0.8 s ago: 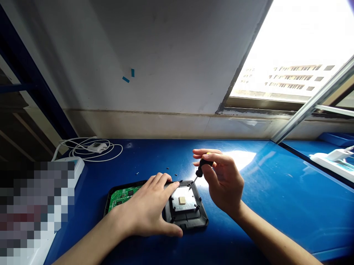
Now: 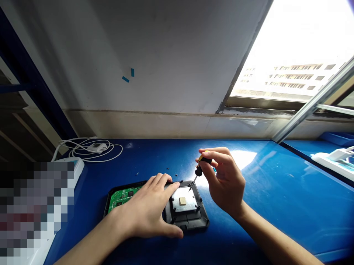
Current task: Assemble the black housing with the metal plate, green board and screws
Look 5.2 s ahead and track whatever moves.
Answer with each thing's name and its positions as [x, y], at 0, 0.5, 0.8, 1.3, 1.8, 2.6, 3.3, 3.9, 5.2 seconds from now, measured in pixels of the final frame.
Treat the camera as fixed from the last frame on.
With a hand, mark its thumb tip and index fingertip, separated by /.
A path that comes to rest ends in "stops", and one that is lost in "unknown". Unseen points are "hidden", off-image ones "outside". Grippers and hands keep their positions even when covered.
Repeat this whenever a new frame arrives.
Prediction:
black and yellow screwdriver: [199, 170] [199, 171] [199, 172] [200, 163] [193, 163] [194, 164] [207, 173] [206, 177] [211, 186]
small black screw: [189, 189] [189, 190] [189, 190] [183, 176] [176, 174] hidden hidden hidden hidden
left hand: [183, 239]/[181, 184] [183, 241]/[180, 185] [184, 241]/[181, 185] [183, 239]/[182, 187] [181, 239]/[180, 177] [181, 234]/[179, 179] [179, 228]/[177, 183] [180, 229]/[178, 185] [181, 230]/[179, 186]
right hand: [201, 163]/[202, 156] [205, 164]/[203, 151] [202, 164]/[203, 153] [206, 159]/[211, 148] [201, 160]/[207, 152] [202, 161]/[208, 152] [208, 159]/[209, 150] [205, 163]/[207, 154] [226, 169]/[214, 168]

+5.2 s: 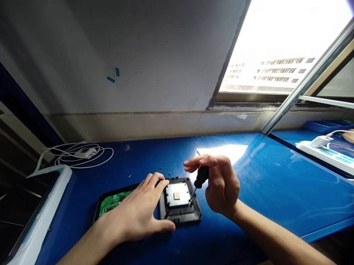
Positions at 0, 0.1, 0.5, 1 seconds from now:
right hand: [212, 165]/[200, 165] [213, 165]/[202, 166] [199, 180]/[198, 166] [204, 163]/[195, 160]

